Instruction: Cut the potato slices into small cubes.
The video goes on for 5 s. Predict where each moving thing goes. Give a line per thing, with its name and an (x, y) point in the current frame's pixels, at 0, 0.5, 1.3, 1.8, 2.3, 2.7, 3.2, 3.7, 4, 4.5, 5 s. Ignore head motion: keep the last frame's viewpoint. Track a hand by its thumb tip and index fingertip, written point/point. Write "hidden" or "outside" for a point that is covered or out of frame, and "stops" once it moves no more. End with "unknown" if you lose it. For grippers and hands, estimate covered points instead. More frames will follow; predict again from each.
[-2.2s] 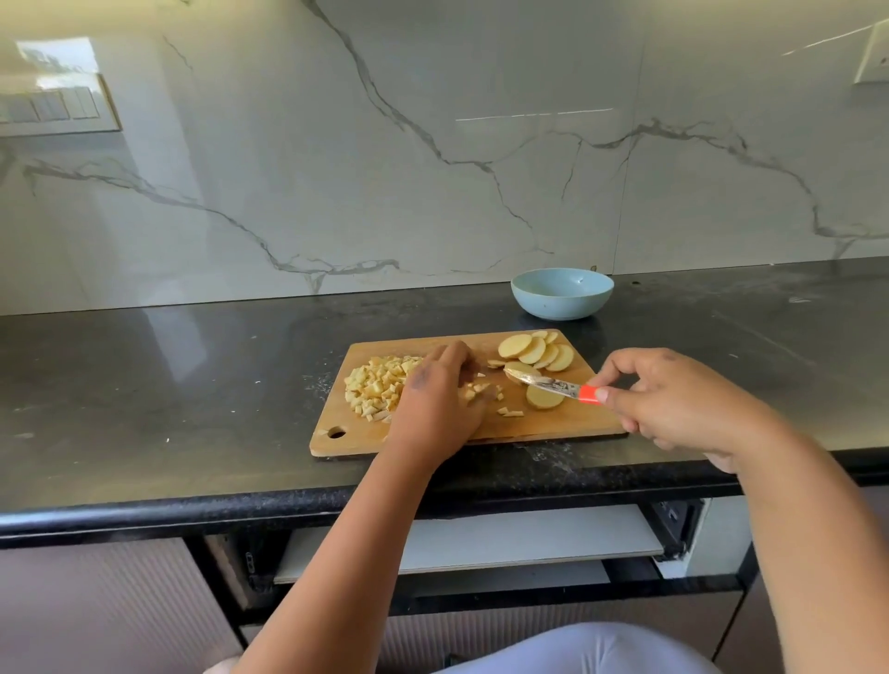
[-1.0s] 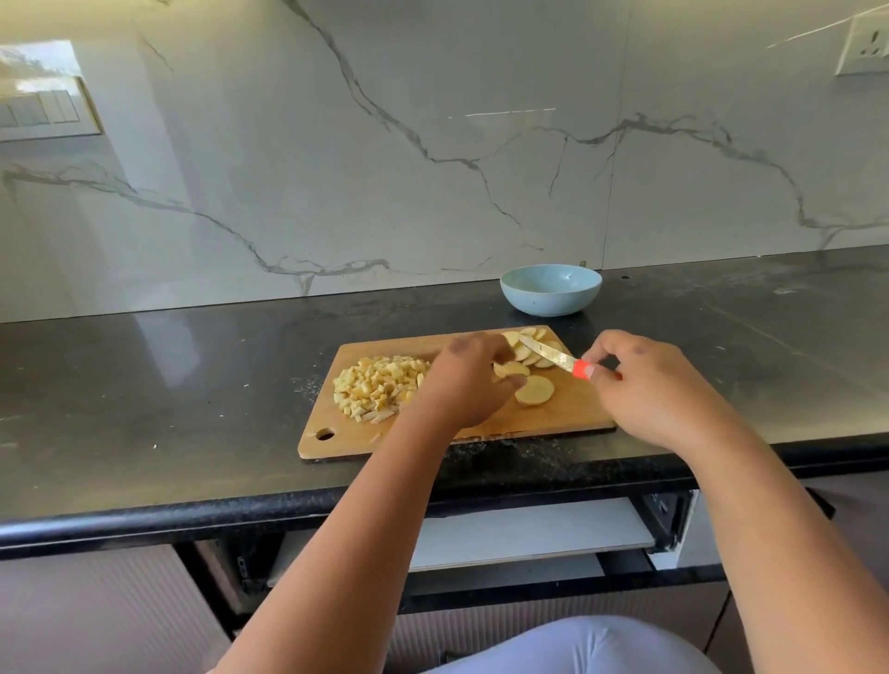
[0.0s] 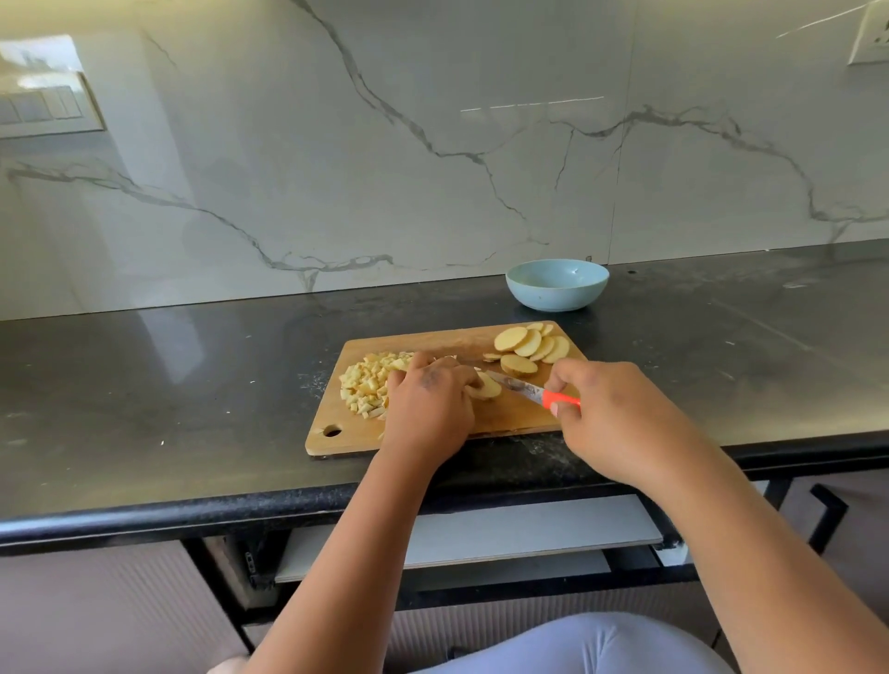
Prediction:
small knife with orange handle: (539, 396) (537, 411) (518, 407) (524, 398) (510, 404) (528, 422) (522, 425) (531, 440) (566, 394) (579, 380) (534, 416)
left hand: (457, 378)/(476, 375) (452, 383)/(477, 372) (451, 387)/(477, 377) (455, 389)/(477, 375) (456, 389)/(481, 377) (457, 389)/(480, 374) (442, 390)/(467, 387) (446, 389)/(470, 382) (498, 375)/(476, 356) (497, 389)/(513, 378) (502, 379)/(492, 373)
right hand: (555, 394)/(545, 391) (561, 421)/(550, 420) (539, 420)/(525, 415) (540, 411)/(528, 401) (528, 416)/(514, 406) (556, 442)/(542, 440) (539, 438)/(526, 432) (549, 460)/(532, 454) (581, 402)/(569, 401) (593, 385)/(585, 382) (550, 434)/(536, 422)

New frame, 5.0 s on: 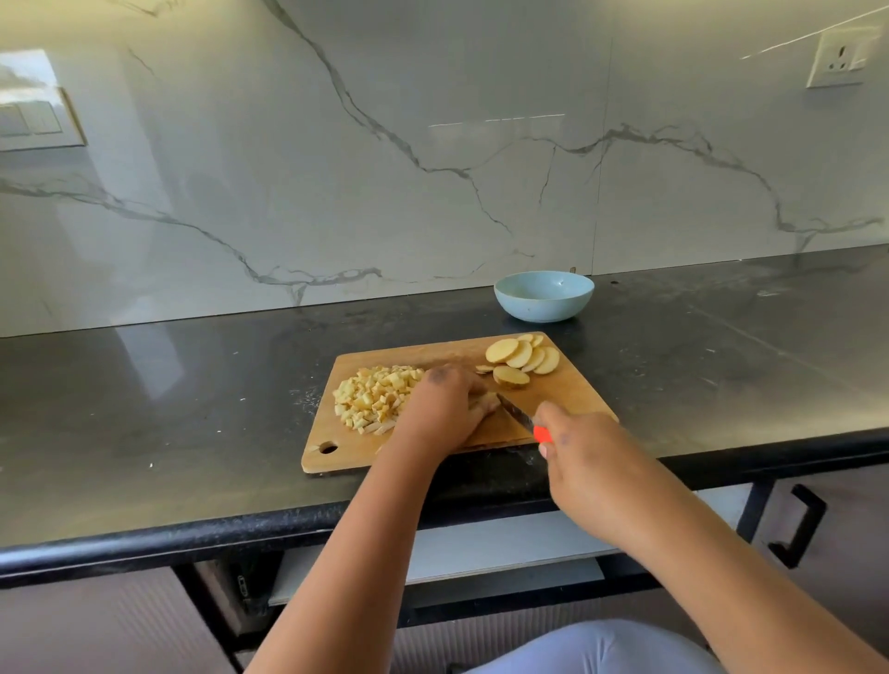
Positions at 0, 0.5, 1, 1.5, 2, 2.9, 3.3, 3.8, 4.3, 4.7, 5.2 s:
small knife with orange handle: (531, 427) (526, 421) (512, 417) (535, 413) (535, 433) (488, 416) (518, 421) (529, 430) (495, 429) (550, 431) (550, 378)
round potato slice: (488, 400) (486, 398) (489, 400) (487, 400) (484, 399) (482, 399) (479, 402) (479, 401) (481, 401) (482, 402) (458, 400)
left hand: (496, 391)/(486, 385) (487, 392)/(479, 403) (490, 394)/(489, 390) (480, 397)/(479, 392) (483, 398)/(473, 382) (468, 400)/(472, 398) (460, 403)/(462, 400) (468, 403)/(463, 400) (458, 403)/(459, 400) (458, 403)/(457, 402) (498, 383)/(492, 375)
right hand: (546, 444)/(533, 433) (547, 434)/(530, 423) (529, 434)/(520, 431) (551, 422)/(540, 416) (557, 443)/(542, 441) (510, 446)/(495, 429) (528, 430)/(524, 426) (542, 430)/(535, 431) (508, 445)/(496, 423) (564, 426)/(565, 436) (563, 377)/(558, 378)

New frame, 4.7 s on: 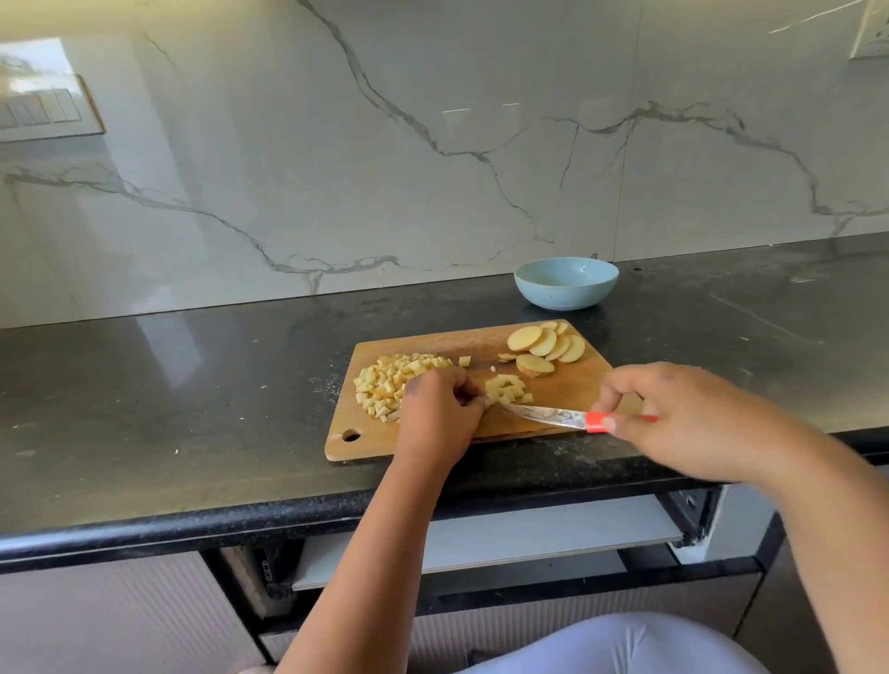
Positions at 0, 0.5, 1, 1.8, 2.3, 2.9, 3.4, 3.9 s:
small knife with orange handle: (582, 420) (579, 366) (579, 361) (586, 375) (567, 414) (578, 426) (535, 410) (577, 407)
round potato slice: (506, 391) (480, 388) (456, 385) hidden hidden hidden hidden hidden
thick round potato slice: (533, 364) (533, 364) (533, 364) (505, 389) stops
left hand: (482, 391)/(480, 391) (522, 371)/(515, 363) (447, 318)/(449, 327) (524, 388)/(505, 362) (499, 390)/(504, 381) (501, 385)/(506, 376) (473, 399)/(494, 391) (470, 388)/(492, 380)
right hand: (597, 415)/(598, 426) (593, 365)/(588, 365) (595, 359)/(588, 359) (600, 369)/(586, 356) (583, 424)/(573, 424) (601, 432)/(586, 431) (563, 429)/(551, 424) (594, 416)/(583, 407)

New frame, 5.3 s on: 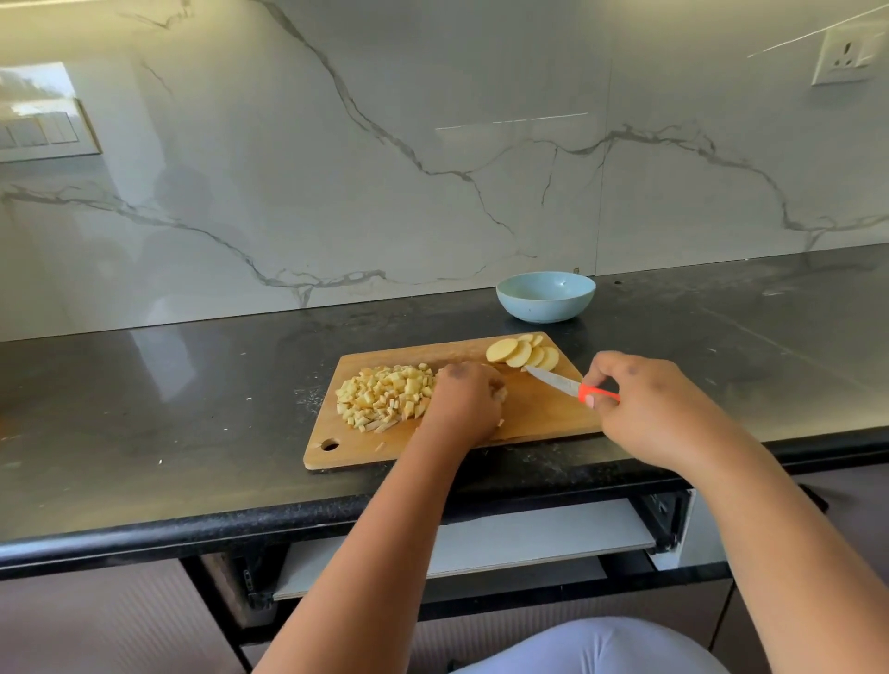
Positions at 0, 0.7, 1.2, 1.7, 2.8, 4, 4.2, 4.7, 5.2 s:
small knife with orange handle: (576, 389) (515, 401) (528, 398) (541, 396) (546, 409) (545, 367) stops
thick round potato slice: (499, 396) (494, 397) (495, 395) (494, 393) (490, 394) hidden hidden (445, 396) hidden
left hand: (500, 385)/(498, 380) (496, 390)/(494, 385) (485, 392)/(484, 390) (485, 392)/(479, 392) (480, 394)/(475, 391) (518, 387)/(509, 380) (477, 370)/(466, 358) (450, 330)/(444, 338) (493, 364)/(487, 364)
right hand: (588, 385)/(583, 389) (541, 422)/(526, 416) (548, 410)/(539, 402) (558, 408)/(548, 394) (557, 405)/(557, 413) (560, 367)/(558, 373) stops

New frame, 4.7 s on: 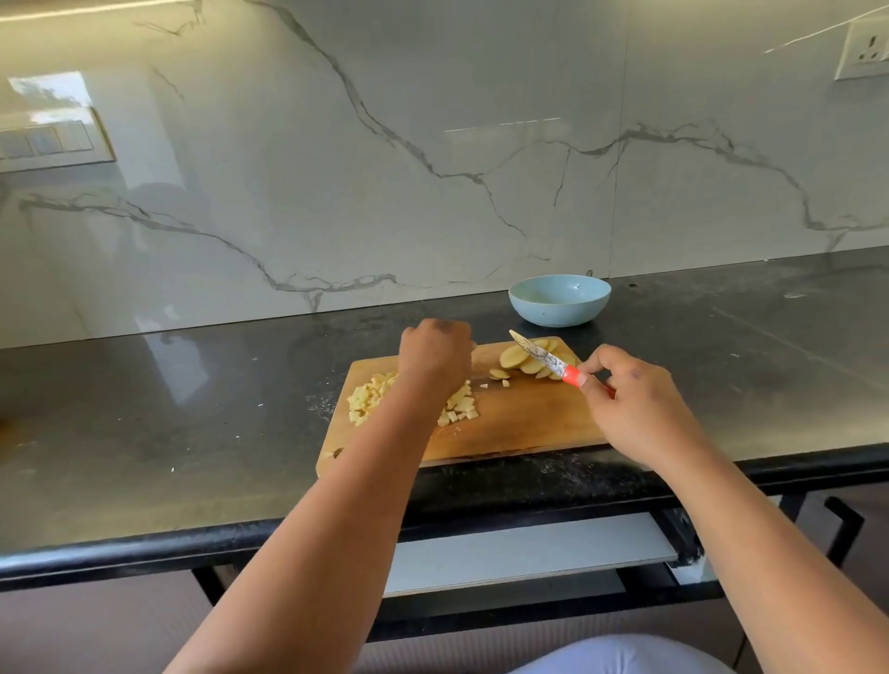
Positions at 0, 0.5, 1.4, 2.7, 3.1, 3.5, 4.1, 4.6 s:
small knife with orange handle: (563, 370) (561, 372) (567, 392) (611, 413) (577, 396) (570, 398) (568, 395) (560, 403)
small potato scrap: (499, 374) (503, 373) (513, 397) stops
left hand: (463, 336)/(457, 343) (507, 370)/(501, 370) (518, 389)/(514, 379) (500, 387)/(498, 381) (514, 387)/(510, 383) (505, 386)/(516, 379) (519, 387)/(511, 385) (514, 381)/(507, 383)
right hand: (578, 372)/(577, 374) (576, 372)/(575, 373) (581, 392)/(575, 384) (620, 407)/(623, 417) (589, 392)/(586, 395) (581, 393)/(578, 394) (579, 391)/(573, 385) (574, 408)/(566, 406)

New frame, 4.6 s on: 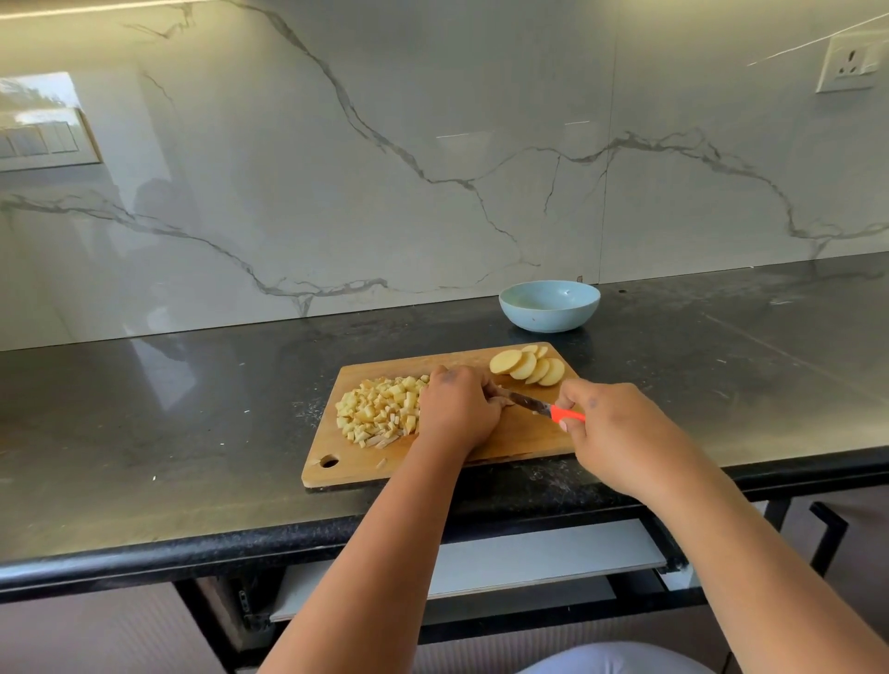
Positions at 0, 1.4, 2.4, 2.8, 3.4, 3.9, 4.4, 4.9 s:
small knife with orange handle: (549, 410) (553, 404) (530, 404) (528, 418) (576, 432) (543, 398) (580, 376) (566, 386)
small potato scrap: (501, 400) (475, 408) (483, 400) (486, 397) (485, 407) hidden hidden hidden
left hand: (503, 388)/(497, 389) (426, 370)/(442, 366) (495, 398)/(494, 395) (490, 397)/(489, 391) (483, 395)/(483, 391) (542, 398)/(528, 367) (518, 393)/(513, 384) (443, 366)/(453, 367)
right hand: (562, 415)/(554, 413) (565, 400)/(562, 400) (541, 411)/(537, 391) (538, 427)/(534, 415) (590, 428)/(586, 436) (559, 393)/(553, 393) (600, 372)/(592, 358) (587, 381)/(577, 364)

